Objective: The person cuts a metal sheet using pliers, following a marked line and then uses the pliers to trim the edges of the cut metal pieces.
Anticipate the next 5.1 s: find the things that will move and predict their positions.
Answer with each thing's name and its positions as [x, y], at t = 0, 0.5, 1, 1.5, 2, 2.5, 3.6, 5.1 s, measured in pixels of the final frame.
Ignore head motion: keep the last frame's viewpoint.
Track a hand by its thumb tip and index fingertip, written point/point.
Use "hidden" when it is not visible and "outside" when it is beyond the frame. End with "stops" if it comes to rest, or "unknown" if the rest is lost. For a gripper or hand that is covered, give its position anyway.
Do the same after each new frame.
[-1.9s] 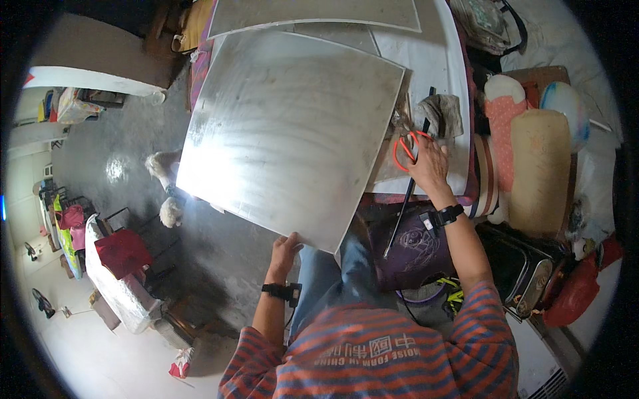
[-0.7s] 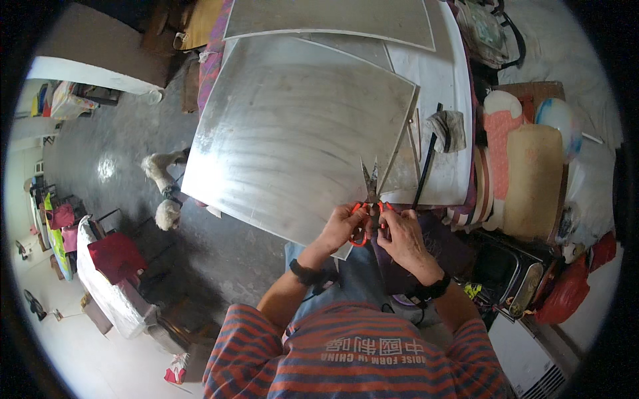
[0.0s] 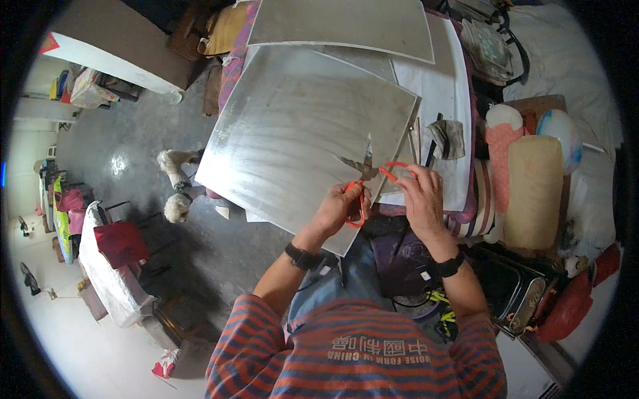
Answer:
orange-handled scissors: [369, 176] [379, 146] [372, 80] [371, 105] [364, 132] [361, 147] [373, 79] [371, 87]
left hand: [360, 187]/[368, 200] [370, 168]/[376, 176] [331, 159]/[327, 140] [344, 153]/[346, 149] [353, 154]/[362, 162] [351, 172]/[358, 185] [328, 159]/[319, 137] [307, 249]/[310, 251]
right hand: [406, 195]/[404, 190] [376, 142]/[372, 153] [367, 82]/[377, 84] [363, 96]/[367, 106] [376, 117]/[356, 124] [371, 131]/[358, 134] [369, 86]/[376, 82] [371, 92]/[378, 89]

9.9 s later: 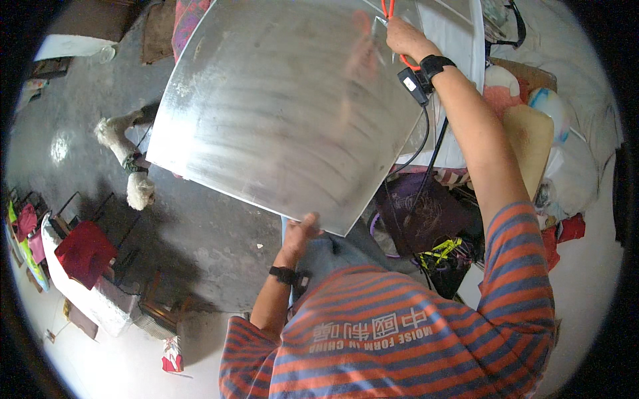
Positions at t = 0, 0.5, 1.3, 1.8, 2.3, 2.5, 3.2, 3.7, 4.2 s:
orange-handled scissors: [389, 23] [389, 29] [396, 39] [391, 62] [395, 88] [394, 96] [389, 131] [383, 153] [379, 175]
left hand: [312, 214]/[312, 212] [311, 214]/[312, 211] [315, 207]/[320, 203] [313, 201]/[317, 195] [316, 200]/[323, 194] [316, 198]/[324, 192] [317, 197]/[327, 192] [317, 194]/[328, 189] [317, 192]/[330, 187]
right hand: [393, 35]/[394, 32] [395, 42]/[396, 36] [396, 51]/[397, 46] [395, 75]/[396, 70] [394, 99]/[397, 93] [394, 109]/[397, 102] [388, 144]/[393, 135] [382, 167]/[388, 158] [376, 188]/[382, 181]

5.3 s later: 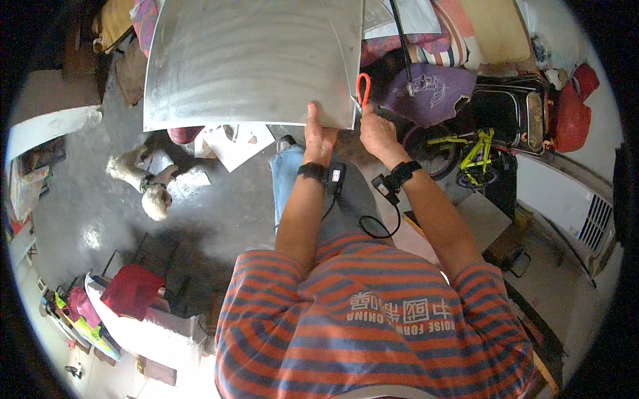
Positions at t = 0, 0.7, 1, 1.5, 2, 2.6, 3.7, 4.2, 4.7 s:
orange-handled scissors: [362, 108] [365, 131] [373, 169] [421, 134] [418, 68] [467, 5] [410, 10] [411, 14] [415, 22]
large scored metal sheet: [252, 43] [257, 39] [259, 37] [256, 30] [273, 5] stops
right hand: [367, 123]/[371, 115] [367, 144]/[370, 138] [366, 176]/[368, 163] [420, 127]/[419, 125] [420, 52]/[413, 60] [430, 13]/[428, 13] [402, 15]/[415, 1] [404, 20]/[416, 9] [408, 22]/[420, 14]

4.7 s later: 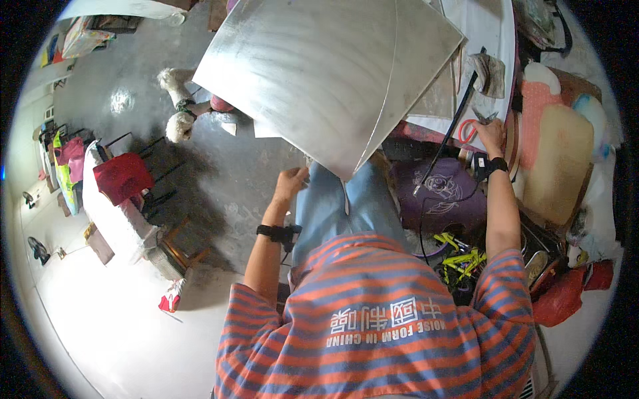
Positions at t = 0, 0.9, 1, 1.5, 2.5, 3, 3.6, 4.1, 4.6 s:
orange-handled scissors: [482, 126] [436, 171] [446, 158] [408, 118] [423, 26] [419, 11] [416, 15] outside outside
large scored metal sheet: [324, 63] [324, 63] [324, 63] [324, 63] [324, 63] [324, 63] [314, 39] [322, 53] [317, 42]
left hand: [306, 165]/[308, 175] [329, 171]/[332, 174] [327, 163]/[331, 164] [389, 142]/[390, 126] [367, 83]/[367, 72] [318, 42]/[305, 21] [234, 50]/[219, 51] [228, 68]/[214, 71] [327, 31]/[320, 8]
right hand: [475, 122]/[493, 121] [445, 169]/[439, 162] [452, 152]/[449, 146] [400, 118]/[414, 106] [418, 22]/[419, 34] [413, 4]/[418, 11] [414, 10]/[419, 12] outside/[406, 2] outside

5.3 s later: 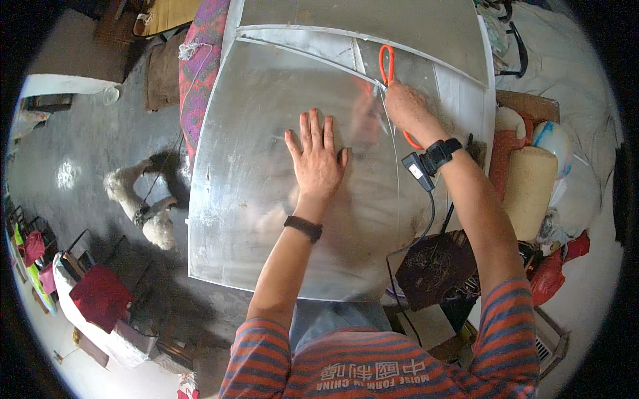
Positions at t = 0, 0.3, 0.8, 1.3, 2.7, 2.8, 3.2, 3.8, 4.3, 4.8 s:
orange-handled scissors: [387, 91] [387, 92] [385, 87] [389, 96] [395, 119] [394, 120] [393, 115] [391, 108] [395, 111] [417, 127]
left hand: [344, 150]/[327, 117] [345, 152]/[327, 119] [365, 106]/[356, 77] [366, 107]/[355, 77] unknown
right hand: [393, 98]/[394, 95] [392, 99]/[393, 96] [390, 97]/[392, 94] [393, 102]/[395, 99] [398, 128]/[400, 124] [399, 131]/[401, 126] [403, 126]/[404, 127] [402, 120]/[407, 122] [395, 119]/[401, 119] [419, 133]/[426, 133]

